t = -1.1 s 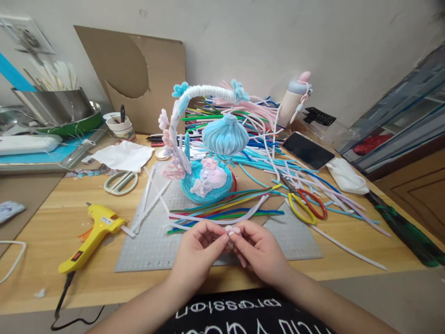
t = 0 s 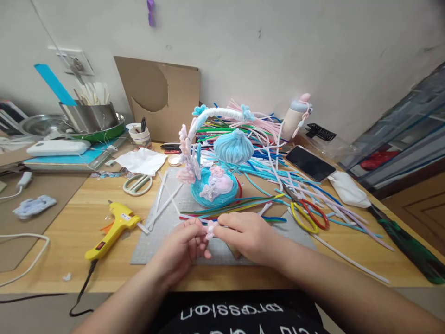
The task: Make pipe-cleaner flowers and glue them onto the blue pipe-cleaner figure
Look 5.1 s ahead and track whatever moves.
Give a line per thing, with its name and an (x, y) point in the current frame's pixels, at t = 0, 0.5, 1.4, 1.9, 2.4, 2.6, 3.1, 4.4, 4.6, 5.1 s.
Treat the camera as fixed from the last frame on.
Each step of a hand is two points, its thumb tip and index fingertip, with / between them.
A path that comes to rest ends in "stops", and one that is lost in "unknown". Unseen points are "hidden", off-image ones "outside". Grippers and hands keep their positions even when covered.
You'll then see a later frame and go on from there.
small pink pipe-cleaner flower: (210, 229) (216, 208) (219, 209) (220, 213) stops
yellow hot glue gun: (114, 230) (114, 230) (177, 245) (177, 246) (177, 248) (177, 248) (176, 248) (179, 249) stops
left hand: (212, 228)/(204, 236) (137, 227)/(132, 219) (182, 252)/(183, 245) unknown
right hand: (221, 238)/(214, 238) (220, 207)/(223, 209) (222, 208)/(228, 215) (222, 215)/(229, 221) (223, 216)/(229, 222) (223, 216)/(229, 222) (223, 218)/(230, 223) (224, 220)/(231, 225) (224, 219)/(232, 223) (224, 216)/(232, 222)

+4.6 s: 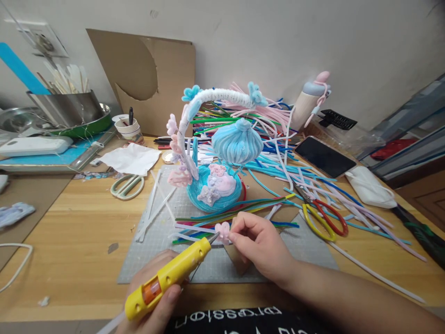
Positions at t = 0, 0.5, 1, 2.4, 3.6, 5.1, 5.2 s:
left hand: (183, 282)/(186, 292) (186, 281)/(192, 296) (185, 278)/(188, 290) (184, 288)/(190, 297) (184, 280)/(190, 287) (184, 275)/(190, 283) (183, 275)/(190, 284)

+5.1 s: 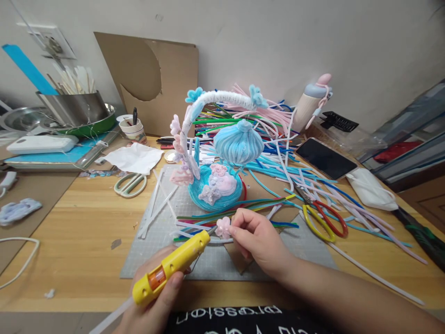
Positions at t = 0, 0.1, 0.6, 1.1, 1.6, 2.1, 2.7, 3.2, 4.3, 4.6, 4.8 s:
small pink pipe-cleaner flower: (223, 227) (224, 226) (222, 225) (222, 226) (219, 232) (223, 226) (221, 228) (222, 229) (219, 223) (217, 239) (214, 246)
yellow hot glue gun: (172, 265) (172, 267) (178, 269) (177, 270) (173, 267) (170, 268) (174, 270) (171, 268) (101, 234) (90, 250) (90, 250)
left hand: (185, 269)/(191, 278) (184, 269)/(191, 279) (191, 275)/(193, 289) (189, 276)/(195, 287) (185, 271)/(192, 281) (184, 271)/(190, 278) (189, 276)/(193, 285) (183, 270)/(190, 279) (100, 243)/(95, 237) (108, 238)/(101, 236) (188, 255)/(184, 264)
right hand: (225, 228)/(237, 234) (226, 226)/(237, 233) (225, 227)/(236, 234) (225, 226)/(236, 233) (220, 235)/(232, 240) (227, 225)/(237, 232) (221, 230)/(233, 235) (222, 231)/(236, 236) (226, 225)/(229, 227) (232, 245)/(223, 246) (229, 254)/(222, 254)

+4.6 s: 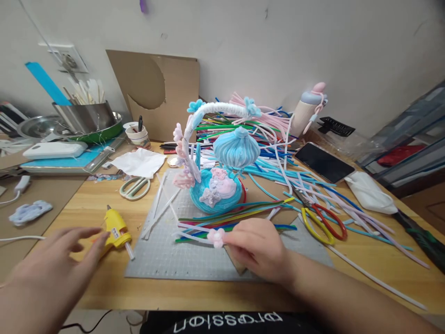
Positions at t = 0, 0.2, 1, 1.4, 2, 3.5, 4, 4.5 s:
small pink pipe-cleaner flower: (216, 238) (214, 245) (193, 206) (186, 199) (191, 199) (190, 196) (188, 204) (192, 205)
blue pipe-cleaner figure with arch and hanging shell: (215, 177) (215, 177) (216, 179) (214, 178) (214, 177) (210, 175) (203, 173) (202, 175)
left hand: (115, 236)/(109, 235) (189, 253)/(185, 261) (192, 205)/(185, 213) (187, 198)/(184, 204) (192, 198)/(188, 204) (190, 195)/(186, 199) (188, 202)/(185, 207) (192, 203)/(189, 208)
right hand: (230, 244)/(222, 244) (227, 252)/(221, 252) (222, 228)/(215, 217) (234, 206)/(240, 192) (231, 207)/(236, 181) (227, 205)/(233, 182) (228, 200)/(227, 175) (231, 199)/(231, 181)

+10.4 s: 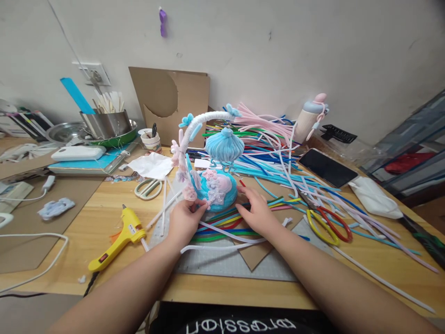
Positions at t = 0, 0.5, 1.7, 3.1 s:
small pink pipe-cleaner flower: (206, 204) (206, 205) (205, 203) (199, 188)
left hand: (208, 204)/(205, 206) (207, 204)/(205, 206) (206, 205)/(203, 204) (191, 194)/(195, 176)
right hand: (239, 204)/(235, 188) (239, 205)/(235, 189) (238, 206)/(234, 189) (250, 208)/(250, 184)

